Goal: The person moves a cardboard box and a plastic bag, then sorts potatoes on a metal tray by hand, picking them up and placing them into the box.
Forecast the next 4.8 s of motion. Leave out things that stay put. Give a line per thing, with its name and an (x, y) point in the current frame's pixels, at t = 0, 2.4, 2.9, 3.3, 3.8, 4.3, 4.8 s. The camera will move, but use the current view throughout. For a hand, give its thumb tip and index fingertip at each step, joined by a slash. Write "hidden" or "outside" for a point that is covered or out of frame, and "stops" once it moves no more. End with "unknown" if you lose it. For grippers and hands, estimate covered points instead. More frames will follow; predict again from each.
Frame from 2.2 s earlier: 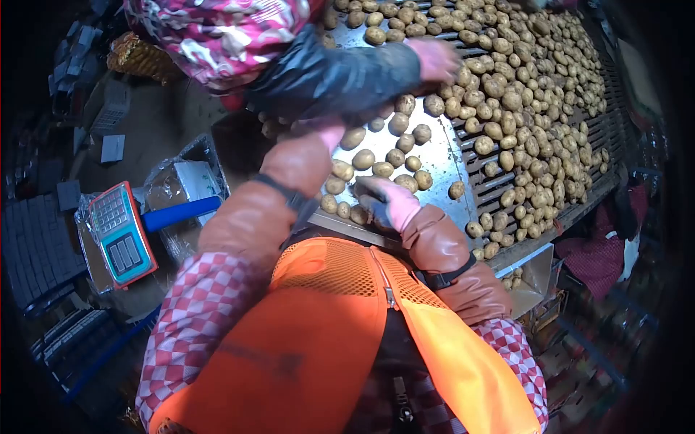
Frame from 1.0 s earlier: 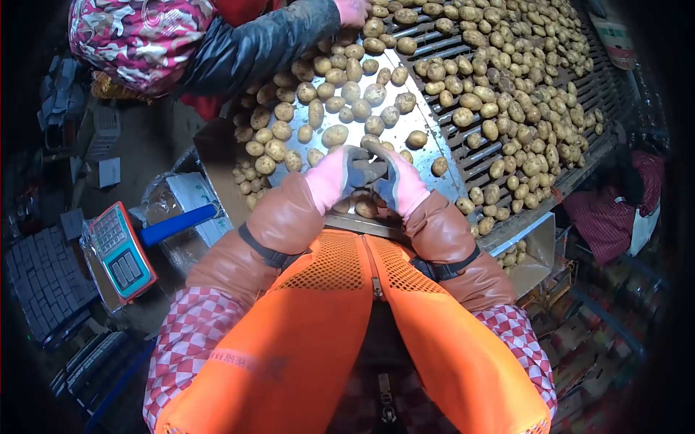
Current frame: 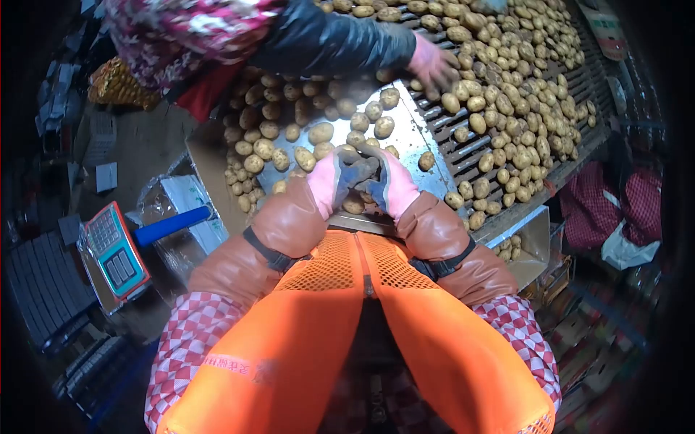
potato: (427, 161) (409, 178) (466, 221) hidden hidden hidden hidden
potato: hidden hidden hidden hidden (370, 96) (487, 216) hidden
left hand: (373, 166)/(372, 166) (312, 125)/(304, 114) (356, 162)/(357, 140) (319, 179)/(325, 157) (283, 165)/(281, 148) (346, 137)/(345, 108) (350, 186)/(363, 166)
right hand: (354, 184)/(359, 148) (400, 186)/(404, 157) (473, 203)/(477, 193) (369, 130)/(364, 125) (369, 102)/(372, 79) (501, 208)/(486, 194) (512, 228)/(503, 217)

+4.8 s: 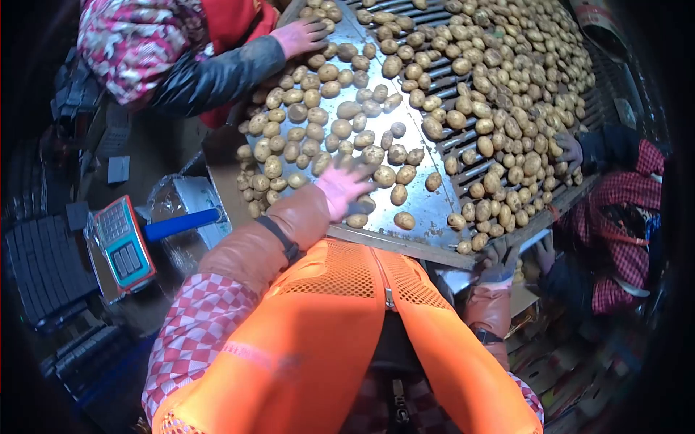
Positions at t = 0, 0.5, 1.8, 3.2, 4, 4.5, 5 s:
cardboard box: (233, 176) (233, 176) (233, 176) (237, 191) (235, 195) (246, 193) (243, 195)
left hand: (359, 200)/(372, 182) (350, 206)/(351, 184) (307, 202)/(295, 172) (226, 213)/(219, 208) (218, 223)/(219, 224) (228, 226)/(232, 226) (230, 228)/(219, 225)
right hand: (514, 250)/(506, 239) (403, 161)/(411, 138) (393, 70)/(388, 57) (411, 270)/(399, 269) (274, 206)/(279, 201) (303, 201)/(307, 197) (299, 212)/(304, 207)

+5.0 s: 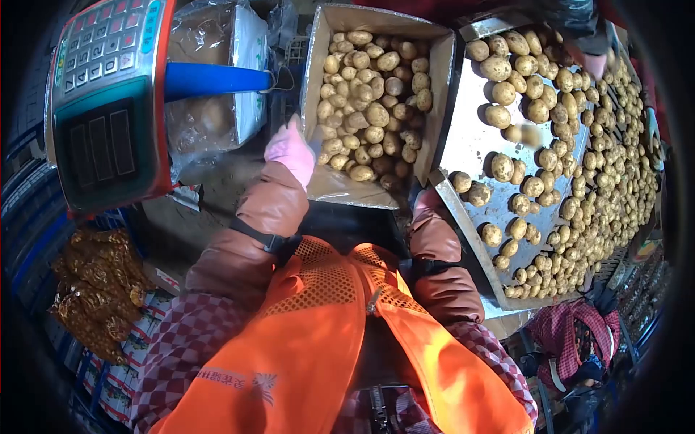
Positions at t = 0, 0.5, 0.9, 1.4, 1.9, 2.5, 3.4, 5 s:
cardboard box: (375, 106) (376, 105) (373, 106) (339, 104) (348, 105) (350, 106) (345, 109) (352, 100)
left hand: (311, 131)/(293, 115) (378, 138)/(393, 121) (325, 137)/(324, 132) (275, 127)/(262, 136) (287, 135)/(277, 139) (322, 115)/(327, 122) (358, 119)/(380, 96) (377, 128)/(375, 118)
right hand: (410, 166)/(413, 159) (422, 202)/(425, 194) (416, 170)/(419, 163) (385, 179)/(391, 168) (377, 149)/(379, 142) (409, 210)/(410, 203) (416, 213)/(418, 204) (425, 207)/(413, 200)

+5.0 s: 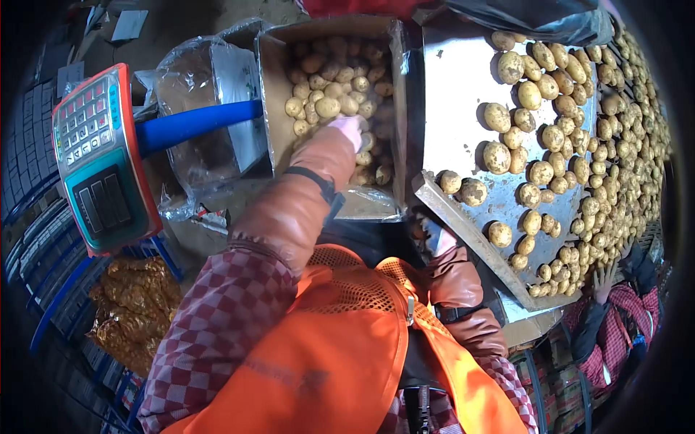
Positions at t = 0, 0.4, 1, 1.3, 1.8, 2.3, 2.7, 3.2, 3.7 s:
cardboard box: (335, 114) (335, 114) (335, 114) (335, 114) (335, 114) (342, 105) (341, 113) (360, 93) (360, 93)
pair of large potatoes: hidden (389, 237) (401, 235) (393, 253) (415, 254) (429, 258) (451, 240) (531, 265) hidden
left hand: (366, 137)/(363, 127) (356, 207)/(370, 199) (348, 170)/(349, 143) (375, 185)/(379, 156) (314, 148)/(314, 122) (276, 143)/(275, 136) (279, 146)/(269, 135) (442, 196)/(442, 165) (443, 163)/(442, 138)
right hand: (425, 212)/(413, 206) (385, 231)/(373, 198) (401, 233)/(391, 208) (388, 259)/(376, 225) (419, 250)/(409, 216) (437, 265)/(437, 206) (505, 235)/(465, 201) (551, 266)/(548, 230) (566, 255)/(579, 241)

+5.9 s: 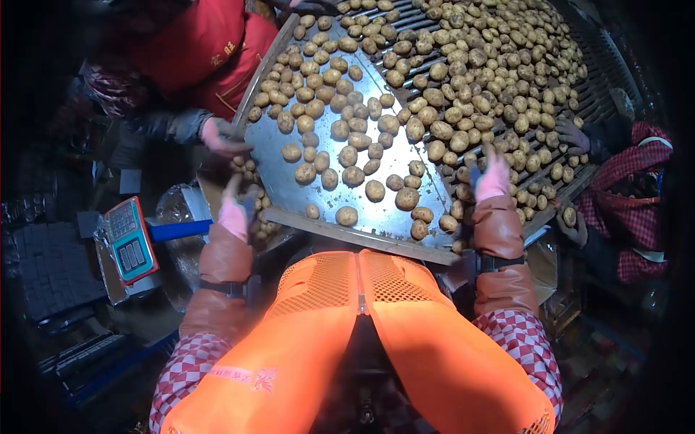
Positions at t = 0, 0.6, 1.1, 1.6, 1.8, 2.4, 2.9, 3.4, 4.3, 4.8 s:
handful of potatoes: hidden hidden hidden hidden hidden hidden hidden hidden (383, 154) (406, 162)
left hand: (251, 191)/(241, 180) (351, 129)/(366, 102) (362, 128)/(363, 104) (362, 128)/(365, 104) (366, 124)/(358, 99) (281, 145)/(271, 134) (354, 157)/(362, 138) (294, 85)/(297, 69) (326, 115)/(324, 102) (327, 119)/(337, 108)
right hand: (464, 162)/(478, 145) (451, 212)/(460, 190) (412, 127)/(410, 109) (391, 106)/(383, 94) (422, 86)/(416, 88) (433, 136)/(431, 111) (466, 154)/(469, 135) (445, 145)/(442, 126) (392, 137)/(369, 135) (405, 152)/(387, 148)

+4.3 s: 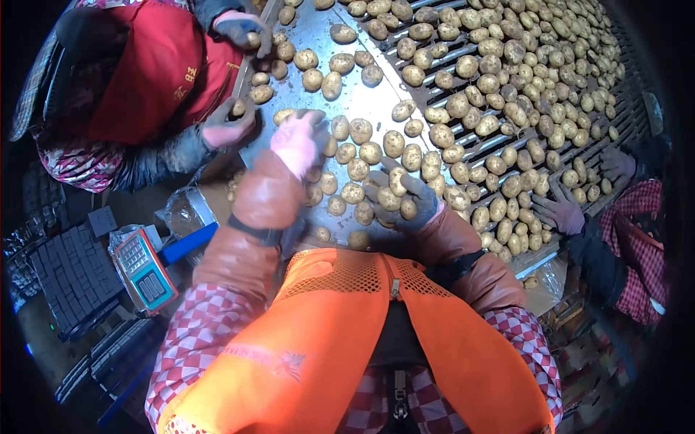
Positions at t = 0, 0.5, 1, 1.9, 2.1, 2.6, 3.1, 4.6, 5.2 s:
handful of potatoes: (397, 195) (424, 207) (436, 222) hidden hidden hidden hidden hidden hidden
left hand: (328, 135)/(325, 117) (330, 140)/(341, 122) (346, 150)/(356, 138) (231, 241)/(227, 228) (269, 226)/(268, 214) (389, 205)/(399, 188) (435, 204)/(440, 192) (464, 241)/(464, 236) (453, 177)/(453, 183)
right hand: (409, 175)/(382, 168) (424, 197)/(403, 186) (454, 200)/(424, 186) (264, 240)/(261, 240) (402, 232)/(398, 205) (497, 248)/(516, 236) (470, 257)/(480, 242) (516, 223)/(519, 206) (517, 216)/(518, 201)

